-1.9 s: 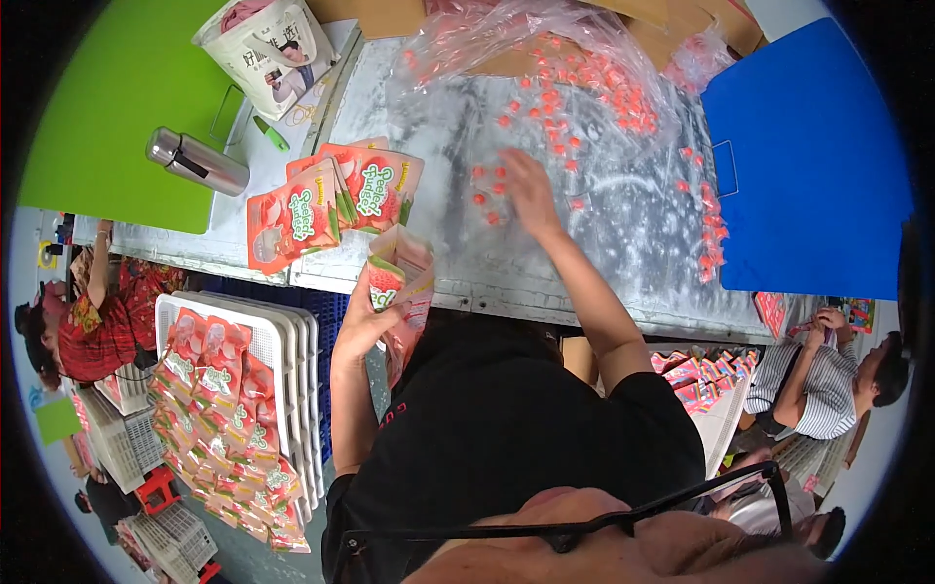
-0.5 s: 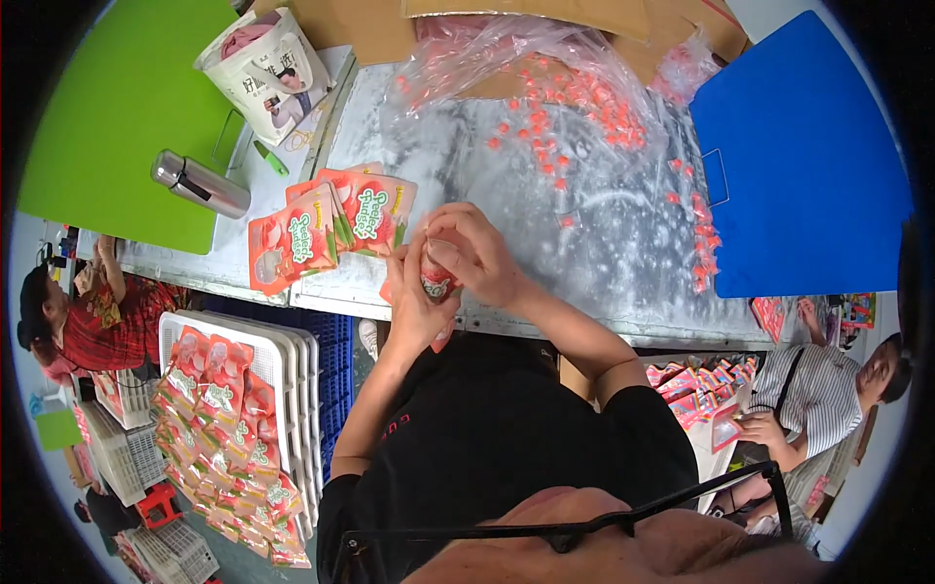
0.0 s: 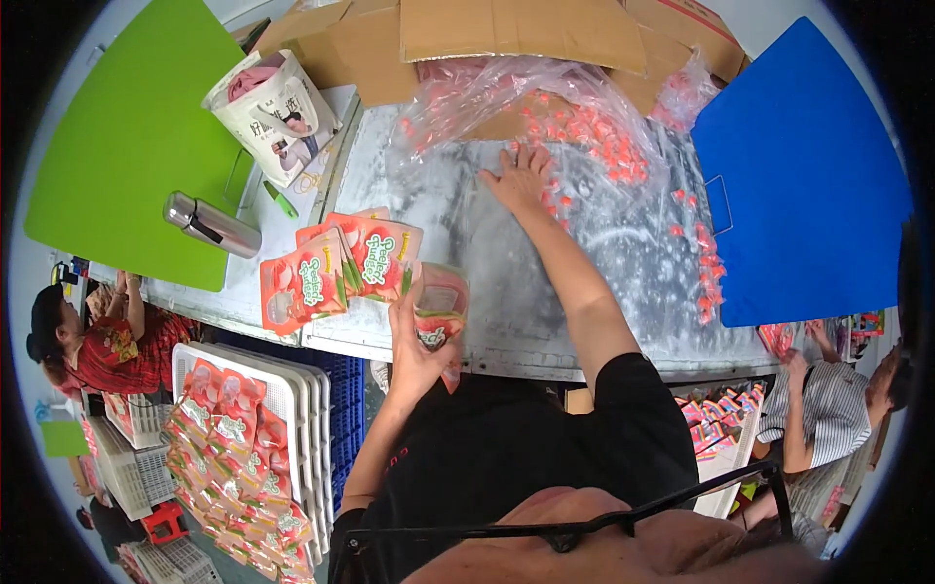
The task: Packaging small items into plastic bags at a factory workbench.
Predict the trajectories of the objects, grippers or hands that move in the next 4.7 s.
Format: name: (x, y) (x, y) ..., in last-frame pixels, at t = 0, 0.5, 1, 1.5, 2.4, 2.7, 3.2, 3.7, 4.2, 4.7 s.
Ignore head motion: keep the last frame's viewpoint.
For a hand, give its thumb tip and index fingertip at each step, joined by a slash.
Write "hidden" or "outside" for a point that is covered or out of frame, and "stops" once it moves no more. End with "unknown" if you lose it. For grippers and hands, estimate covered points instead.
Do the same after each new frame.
red lychee candy pouch: (440, 314) (426, 317) (414, 326) (412, 322) (450, 306) (459, 302) (425, 299) (417, 306) (445, 327) (418, 322)
handful of wrapped red candies: (526, 164) (497, 239) (488, 255) (448, 237) (479, 264) (466, 282) hidden hidden hidden hidden
handful of wrapped red candies: hidden (559, 210) (559, 210) (559, 210) (559, 210) (559, 210) (561, 199) (538, 252) (506, 265) (512, 272)
left hand: (448, 340)/(418, 280) (440, 343)/(408, 292) (431, 349)/(398, 306) (428, 345)/(397, 306) (458, 333)/(431, 277) (458, 334)/(440, 278) (440, 329)/(397, 278) (440, 332)/(397, 290) (455, 340)/(415, 292) (443, 347)/(388, 296)
right hand: (486, 168)/(505, 146) (523, 217)/(519, 196) (486, 258)/(483, 224) (442, 272)/(429, 231) (491, 236)/(470, 243) (473, 243)/(465, 239) (542, 193)/(553, 176) (562, 218)/(549, 203) (497, 303)/(485, 262) (530, 264)/(521, 233)

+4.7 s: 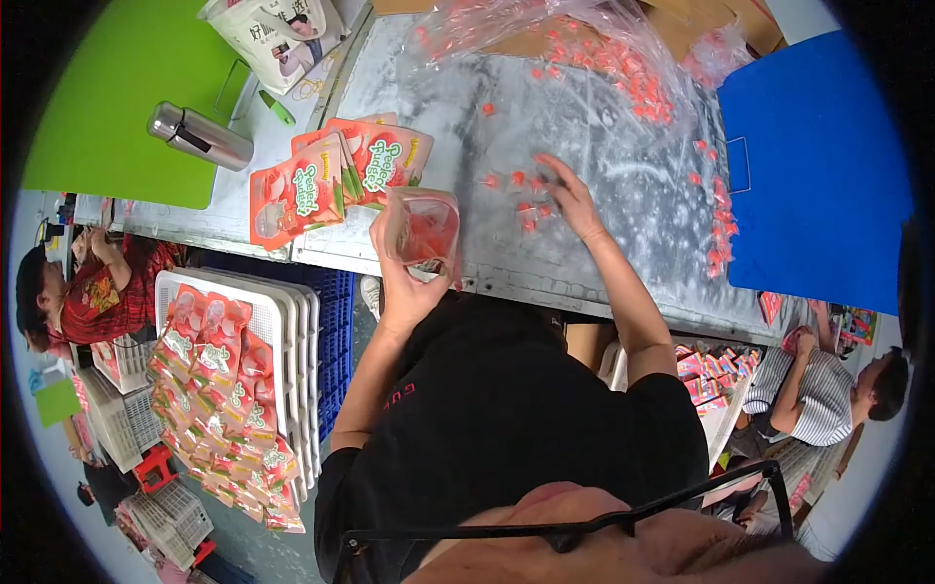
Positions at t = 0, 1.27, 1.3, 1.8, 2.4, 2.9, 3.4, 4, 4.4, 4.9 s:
red lychee candy pouch: (425, 237) (430, 234) (433, 234) (466, 226) (452, 232) (423, 255) (449, 247) (431, 259) (435, 246) (431, 257)
handful of wrapped red candies: (524, 196) (506, 225) (506, 227) (531, 194) (458, 218) hidden hidden hidden hidden hidden
left hand: (449, 266)/(394, 205) (456, 263)/(403, 200) (456, 263)/(403, 200) (477, 255)/(433, 187) (493, 249)/(415, 191) (447, 281)/(436, 195) (461, 263)/(455, 241) (431, 228)/(426, 212) (422, 216)/(421, 202) (426, 216)/(431, 205)
right hand: (546, 189)/(539, 155) (486, 253)/(479, 218) (486, 251)/(481, 220) (509, 204)/(509, 183) (456, 223)/(452, 197) (477, 261)/(468, 251) (473, 262)/(480, 258) (473, 204)/(471, 184) (468, 201)/(466, 193) (470, 204)/(463, 192)

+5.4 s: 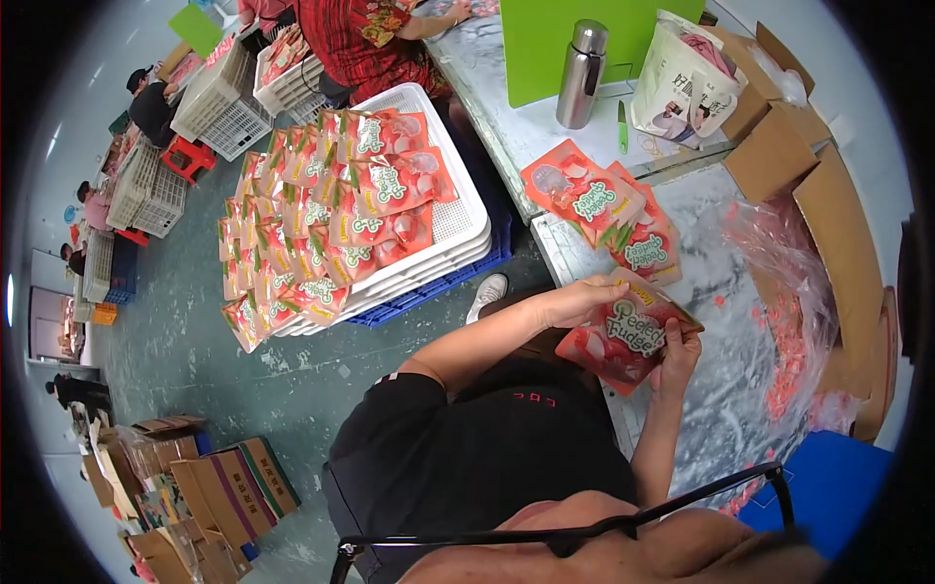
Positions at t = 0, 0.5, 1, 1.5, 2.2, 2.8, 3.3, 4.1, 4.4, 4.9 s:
red lychee candy pouch: (628, 333) (624, 298) (402, 198) (425, 200) (409, 211) stops
red lychee candy pouch: (581, 194) (581, 194) (581, 194) (581, 194) (601, 204) (616, 204) (601, 245) (614, 248) (626, 259) (621, 263)
left hand: (627, 284)/(646, 299) (600, 258)/(638, 265) (383, 204)/(378, 195) (449, 218)/(440, 185) (601, 235)/(597, 215) (602, 219)/(591, 221) (620, 297)/(608, 285) (645, 302)/(635, 298) (648, 312)/(638, 306) (633, 303)/(627, 302)
right hand: (669, 320)/(670, 312) (602, 317)/(630, 273) (609, 291)/(616, 257) (679, 333)/(689, 321) (789, 348)/(793, 355) (712, 306)/(736, 296) (717, 293)/(735, 283) (649, 303)/(650, 287) (650, 313)/(651, 297) (622, 318)/(630, 311)

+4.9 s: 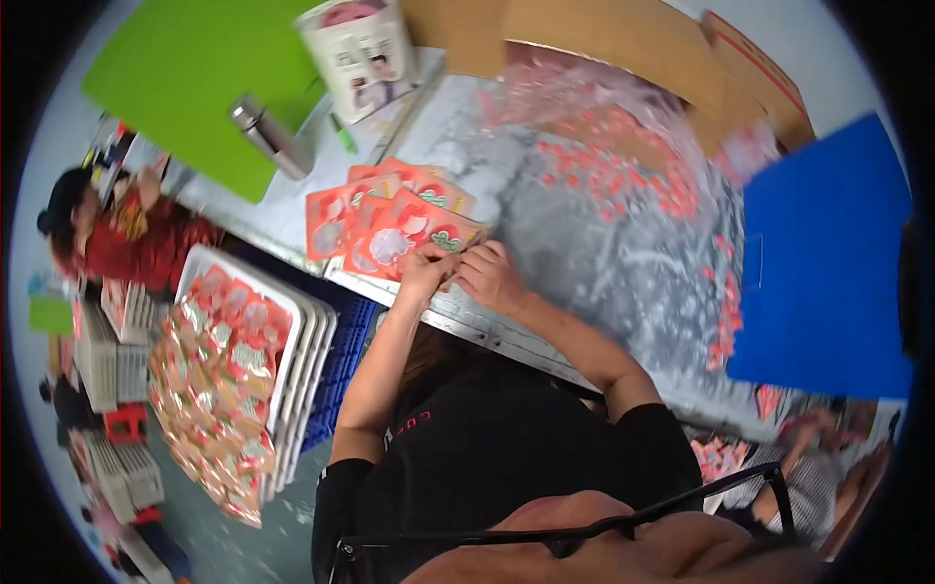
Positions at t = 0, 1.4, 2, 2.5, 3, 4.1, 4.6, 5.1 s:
red lychee candy pouch: (416, 241) (498, 311) (450, 306) (457, 314) (449, 316) (449, 326) stops
handful of wrapped red candies: hidden (565, 165) (555, 173) (555, 187) (555, 236) (560, 244) stops
left hand: (460, 258)/(456, 261) (508, 346)/(544, 252) (445, 327)/(447, 267) (458, 334)/(459, 272) (451, 337)/(452, 275) (448, 346)/(447, 284) stops
right hand: (462, 277)/(461, 266) (519, 331)/(522, 316) (521, 190)/(539, 164) (529, 175)/(539, 150) (550, 217)/(542, 197) (583, 251)/(581, 230) (613, 264)/(615, 236) (580, 253)/(584, 236)

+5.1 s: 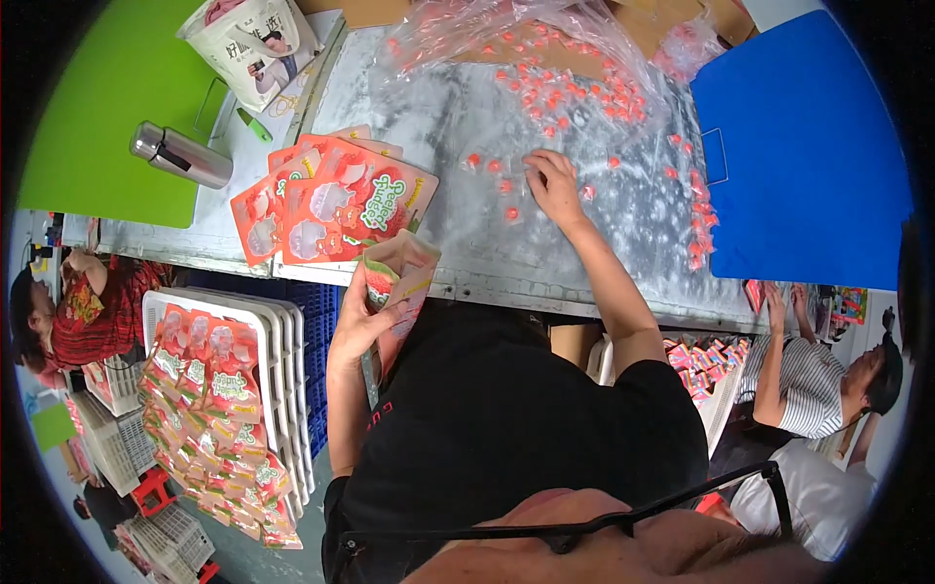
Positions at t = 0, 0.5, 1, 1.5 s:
red lychee candy pouch: (397, 289) (396, 287) (397, 286) (413, 266)
left hand: (402, 311)/(386, 248) (403, 308)/(386, 247) (404, 306)/(385, 245) (421, 290)/(399, 229)
right hand: (526, 177)/(526, 158) (517, 184)/(519, 168) (498, 206)/(505, 162) (488, 178)/(490, 164)

